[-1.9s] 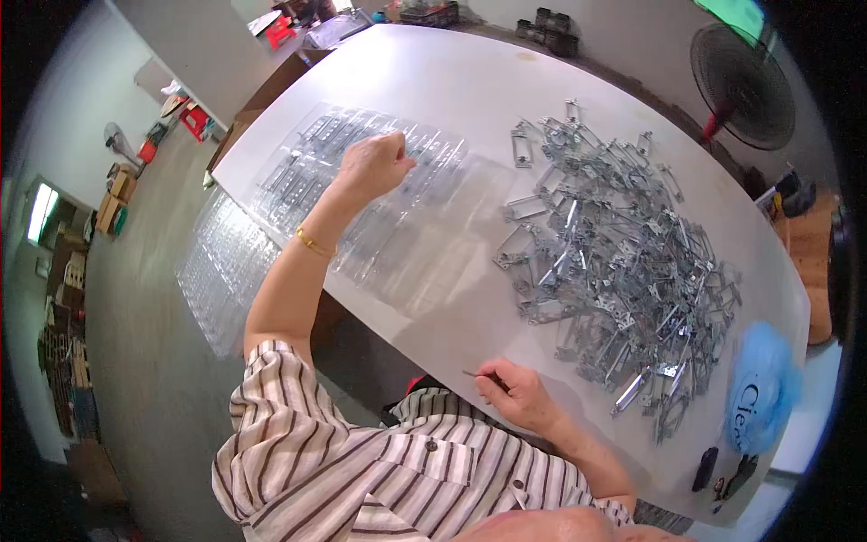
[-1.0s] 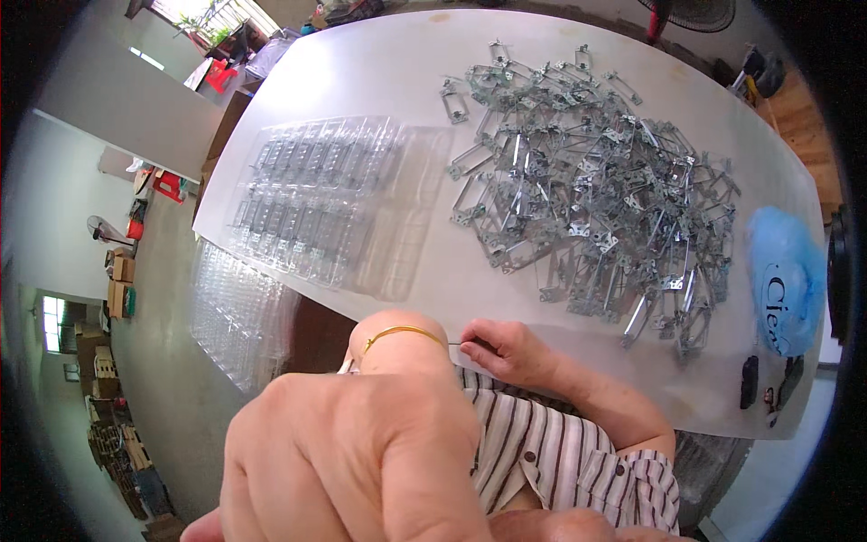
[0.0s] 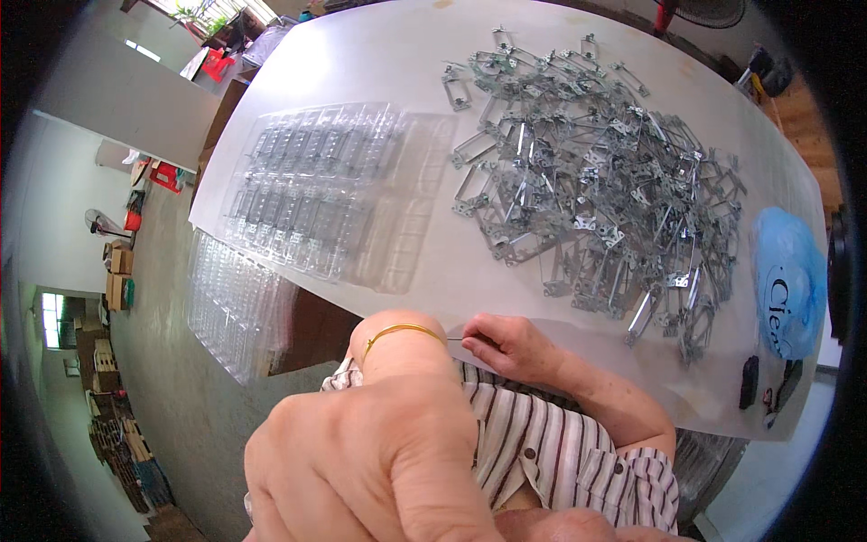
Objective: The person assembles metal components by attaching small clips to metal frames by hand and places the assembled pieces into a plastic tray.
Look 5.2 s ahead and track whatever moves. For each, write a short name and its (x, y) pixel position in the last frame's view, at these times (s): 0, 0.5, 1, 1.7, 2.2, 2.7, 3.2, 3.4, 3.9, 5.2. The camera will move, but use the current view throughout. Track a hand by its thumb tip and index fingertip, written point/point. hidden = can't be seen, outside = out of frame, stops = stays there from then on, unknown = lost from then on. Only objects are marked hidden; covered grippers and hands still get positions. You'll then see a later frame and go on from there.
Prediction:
left hand: outside outside/(365, 484) (237, 414)/(358, 461) (279, 426)/(400, 445) (338, 199)/(406, 249) (506, 193)/(500, 190) (570, 195)/(568, 190) (590, 166)/(584, 163) (619, 153)/(587, 142) (612, 123)/(608, 130)

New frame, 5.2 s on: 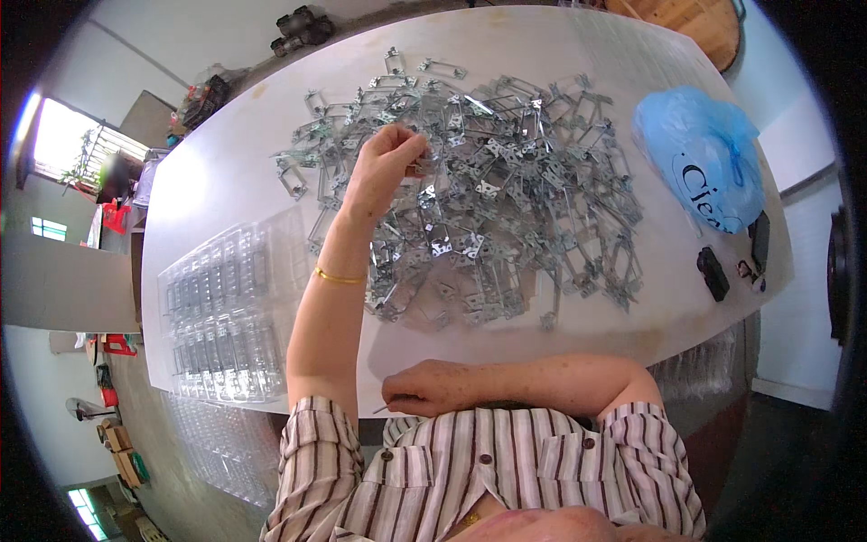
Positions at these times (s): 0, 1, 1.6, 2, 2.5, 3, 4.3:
thin metal pick tool: (386, 405) (454, 254) (460, 256) (462, 262) (462, 262) (480, 246) (461, 260)
rectangular metal frame with clips: (417, 152) (424, 284) (429, 279) (447, 273) (440, 286) (448, 323) (436, 270)
left hand: (423, 137)/(424, 145) (408, 243)/(448, 257) (424, 260)/(452, 264) (445, 280)/(452, 262) (452, 294)/(452, 267) (465, 329)/(476, 300) (426, 273)/(444, 264)
right hand: (397, 410)/(397, 403) (469, 265)/(463, 269) (472, 268)/(466, 271) (472, 269)/(468, 267) (471, 268)/(464, 265) (485, 253)/(483, 257) (471, 276)/(468, 274)

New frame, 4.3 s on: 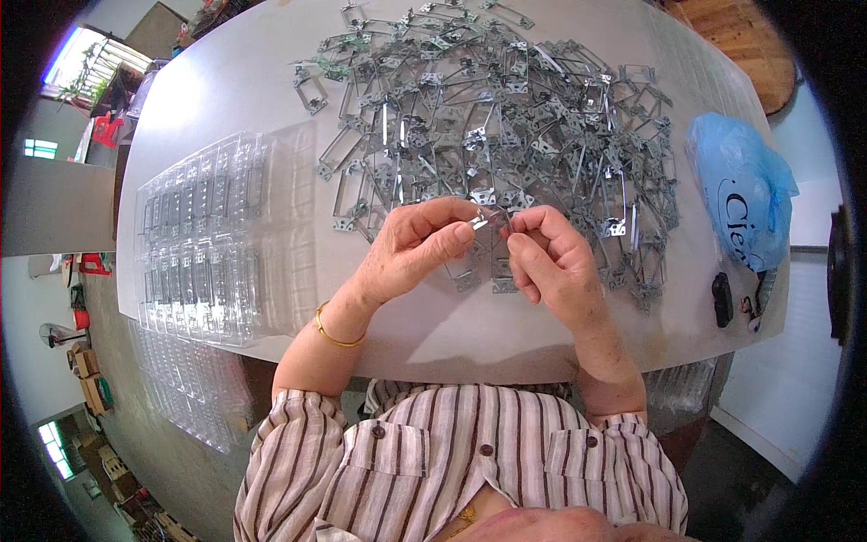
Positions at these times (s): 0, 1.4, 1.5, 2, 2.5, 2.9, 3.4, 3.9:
thin metal pick tool: (507, 218) (514, 222) (514, 219) (508, 222) (509, 226) (523, 207) (501, 230) (530, 225)
rectangular metal frame with clips: (477, 224) (468, 244) (465, 241) (488, 227) (490, 230) (464, 209) (470, 212) (486, 219)
left hand: (469, 225)/(483, 218) (470, 210)/(492, 238) (470, 207)/(491, 234) (480, 217)/(494, 235) (488, 238)/(487, 231) (444, 213)/(479, 186) (453, 236)/(484, 182) (425, 189)/(466, 187)
right hand: (516, 240)/(510, 235) (532, 219)/(522, 228) (531, 225)/(520, 231) (519, 235)/(510, 237) (517, 237)/(512, 243) (530, 221)/(523, 226) (515, 233)/(502, 229) (544, 226)/(550, 220)

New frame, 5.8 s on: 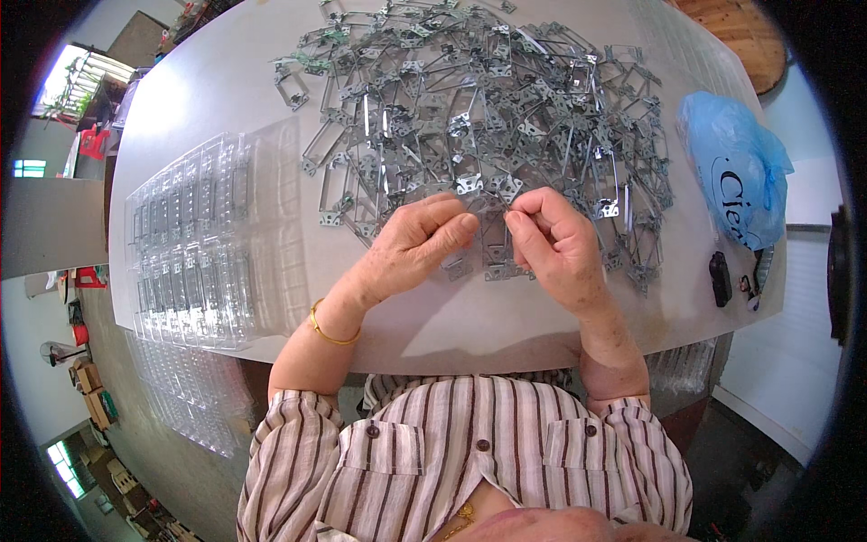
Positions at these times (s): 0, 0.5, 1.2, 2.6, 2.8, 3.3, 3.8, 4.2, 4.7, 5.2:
thin metal pick tool: (507, 209) (503, 207) (534, 205) (505, 210) (512, 228) (531, 208) (498, 213) (498, 215) (497, 221) (522, 208)
rectangular metal frame with clips: (481, 214) (484, 219) (466, 227) (485, 222) (486, 240) (468, 218) (477, 214) (483, 216) (481, 212) (497, 224)
left hand: (473, 221)/(461, 243) (483, 239)/(460, 248) (458, 206)/(457, 247) (473, 228)/(457, 255) (478, 241)/(457, 266) (460, 205)/(454, 244) (464, 208)/(461, 243) (477, 230)/(461, 244) (470, 225)/(452, 240) (489, 245)/(473, 235)
right hand: (513, 221)/(516, 224) (514, 216)/(507, 215) (542, 195)/(534, 202) (516, 212)/(500, 211) (519, 211)/(504, 223) (537, 197)/(532, 204) (505, 225)/(502, 224) (508, 223)/(505, 226) (510, 227)/(512, 233) (535, 201)/(526, 199)

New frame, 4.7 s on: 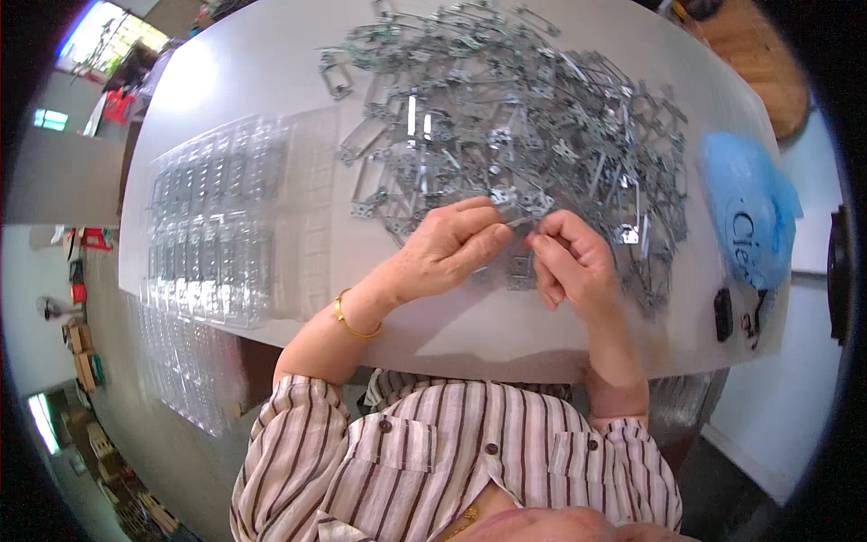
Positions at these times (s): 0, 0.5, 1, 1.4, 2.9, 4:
thin metal pick tool: (531, 234) (555, 225) (583, 206) (579, 208) hidden (490, 262)
rectangular metal frame with clips: (518, 224) (531, 237) (532, 207) (534, 200) (527, 247) (238, 262)
left hand: (507, 234)/(486, 247) (521, 255)/(506, 244) (483, 210)/(489, 176) (481, 204)/(484, 199) (527, 225)/(521, 230) (230, 285)/(226, 282)
right hand: (543, 241)/(543, 247) (569, 220)/(560, 217) (585, 218)/(579, 211) (582, 221)/(581, 212) (538, 243)/(543, 231) (502, 267)/(504, 263)

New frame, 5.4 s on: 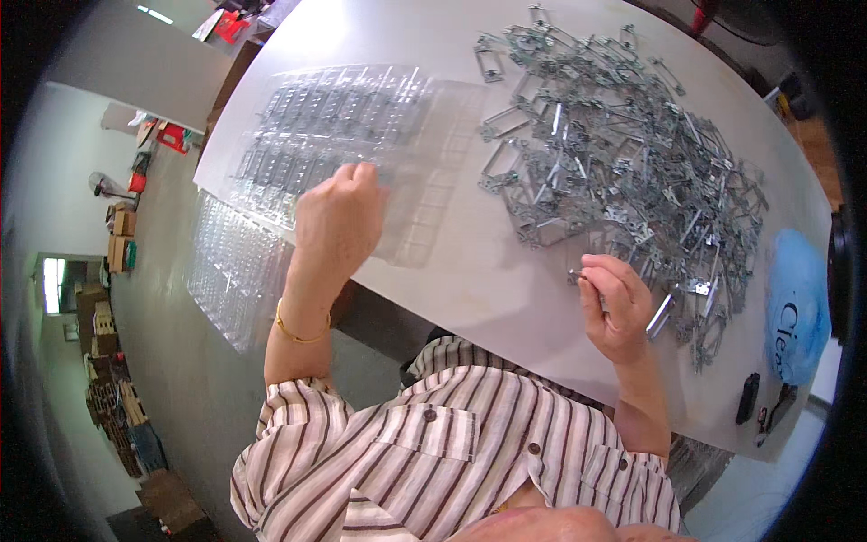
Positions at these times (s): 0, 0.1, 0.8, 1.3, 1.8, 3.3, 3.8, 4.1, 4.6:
thin metal pick tool: (576, 275) (572, 277) (522, 319) (508, 333) (507, 333) (635, 255) (651, 246) (634, 226) (605, 218)
rectangular metal frame with clips: (551, 232) (551, 232) (551, 232) (551, 232) (549, 230) (620, 255) (633, 256) (614, 243) (581, 192)
left hand: (381, 194)/(369, 196) (425, 194)/(412, 194) (547, 210)/(538, 208) (556, 242)/(551, 238) (538, 267)/(564, 258) (595, 270)/(618, 252) (600, 224)/(610, 179) (582, 193)/(607, 168) (567, 192)/(602, 184)
right hand: (585, 278)/(591, 273) (582, 284)/(588, 276) (545, 331)/(552, 326) (529, 345)/(539, 343) (526, 345)/(533, 341) (640, 267)/(642, 257) (657, 252)/(658, 243) (640, 234)/(641, 224) (605, 229)/(608, 219)

